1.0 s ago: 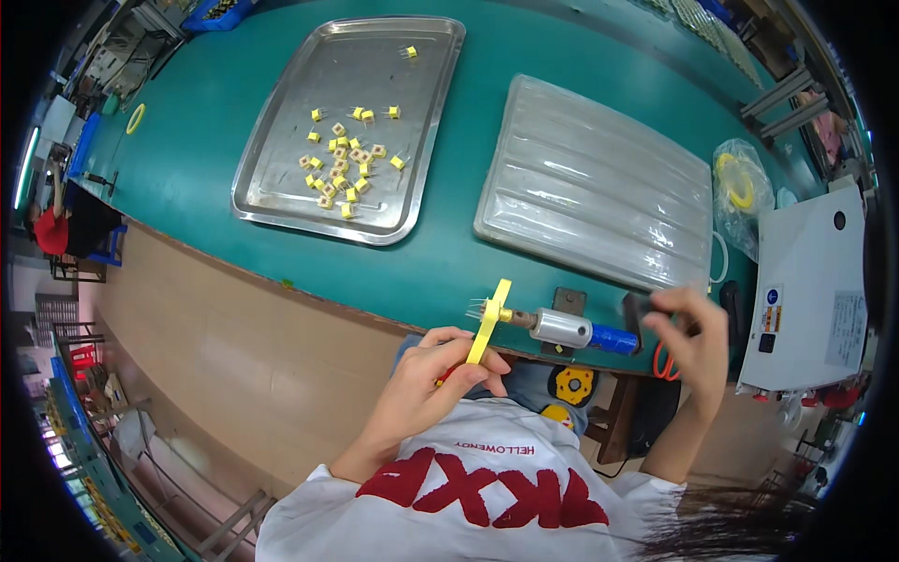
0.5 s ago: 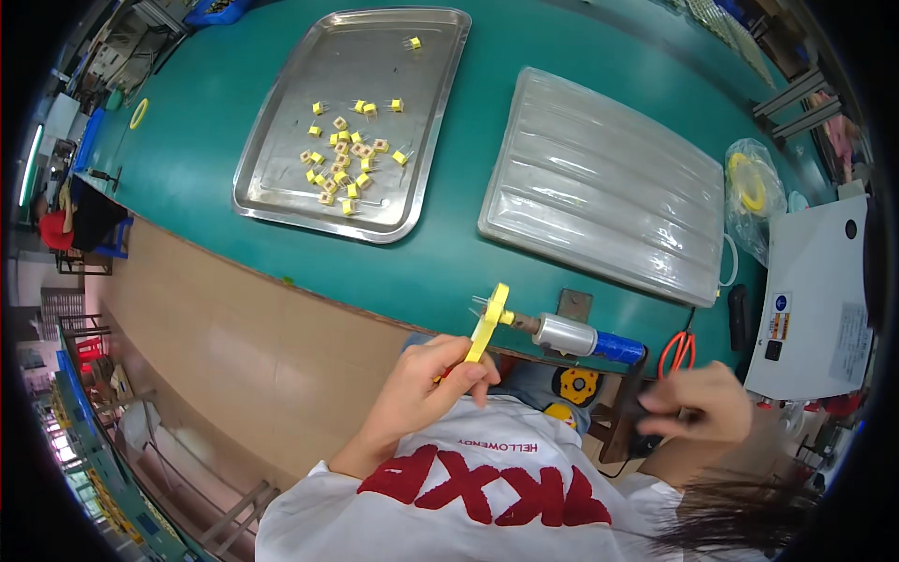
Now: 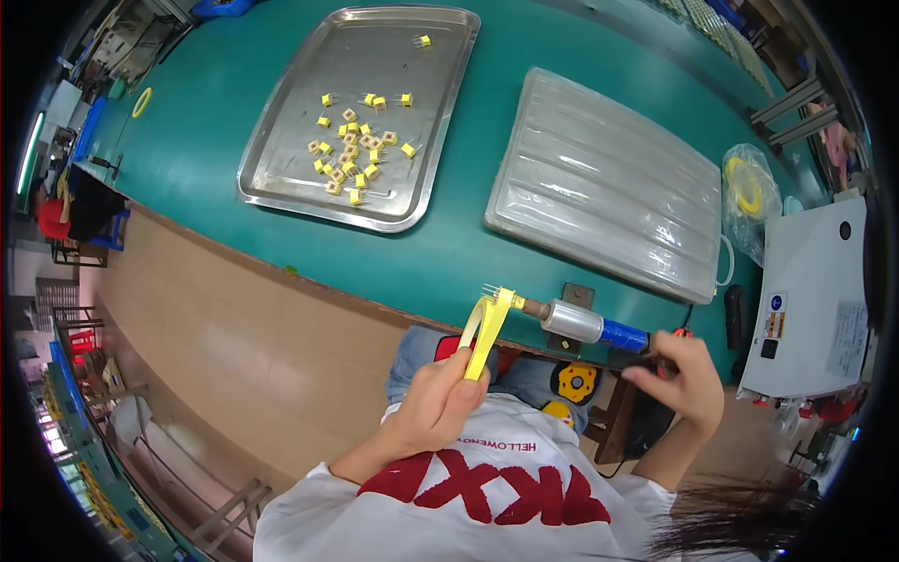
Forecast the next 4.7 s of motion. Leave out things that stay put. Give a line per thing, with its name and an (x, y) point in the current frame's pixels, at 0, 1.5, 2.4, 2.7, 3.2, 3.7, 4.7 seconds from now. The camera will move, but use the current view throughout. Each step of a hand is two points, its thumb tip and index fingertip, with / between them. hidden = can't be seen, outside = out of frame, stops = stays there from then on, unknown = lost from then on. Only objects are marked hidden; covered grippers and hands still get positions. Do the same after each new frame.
yellow tape roll: (479, 339) (473, 351) (468, 350) (469, 341) (481, 326) (489, 307) (501, 285)
black crank handle of the winding jig: (657, 354) (676, 333) (650, 366) (665, 320) (635, 321) (650, 371) (640, 379)
small black snips: hidden (719, 344) (696, 421) (725, 330) (661, 335) (696, 422) (675, 410)
left hand: (478, 384)/(472, 390) (465, 397)/(459, 402) (461, 400)/(455, 409) (467, 385)/(468, 390) (473, 359)/(481, 373) (486, 339)/(491, 357) (509, 311)/(512, 321)
right hand: (633, 376)/(649, 354) (685, 329)/(701, 308) (657, 420)/(674, 388) (701, 315)/(700, 301) (640, 317)/(640, 312) (678, 424)/(682, 392) (651, 391)/(651, 390)

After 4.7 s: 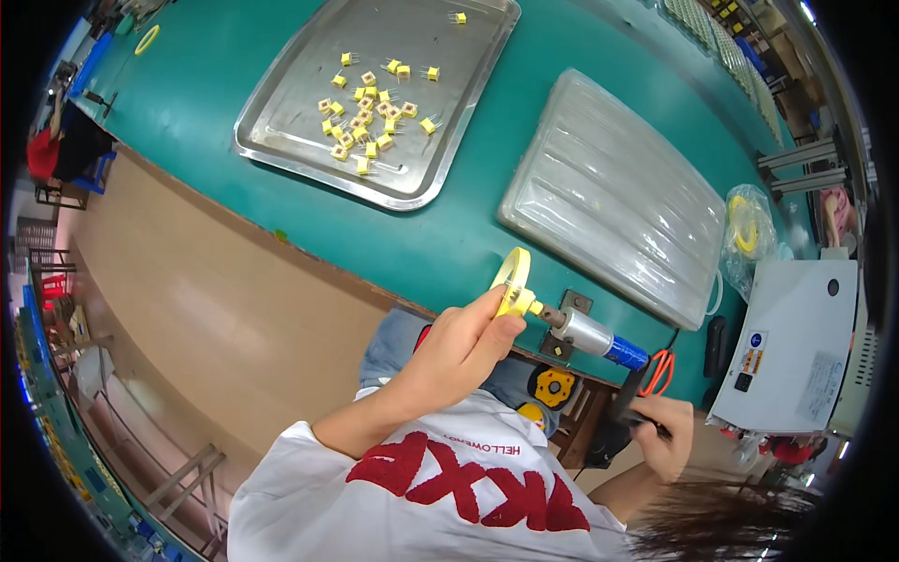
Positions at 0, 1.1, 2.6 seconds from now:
yellow tape roll: (511, 282) (498, 281) (458, 269)
black crank handle of the winding jig: (627, 393) hidden (617, 356)
small black snips: (657, 427) (539, 320) (639, 357)
left hand: (520, 311)/(515, 320) (510, 310)/(512, 328) (460, 344)/(465, 305)
right hand: (637, 407)/(635, 406) (562, 336)/(560, 324) (630, 350)/(645, 342)

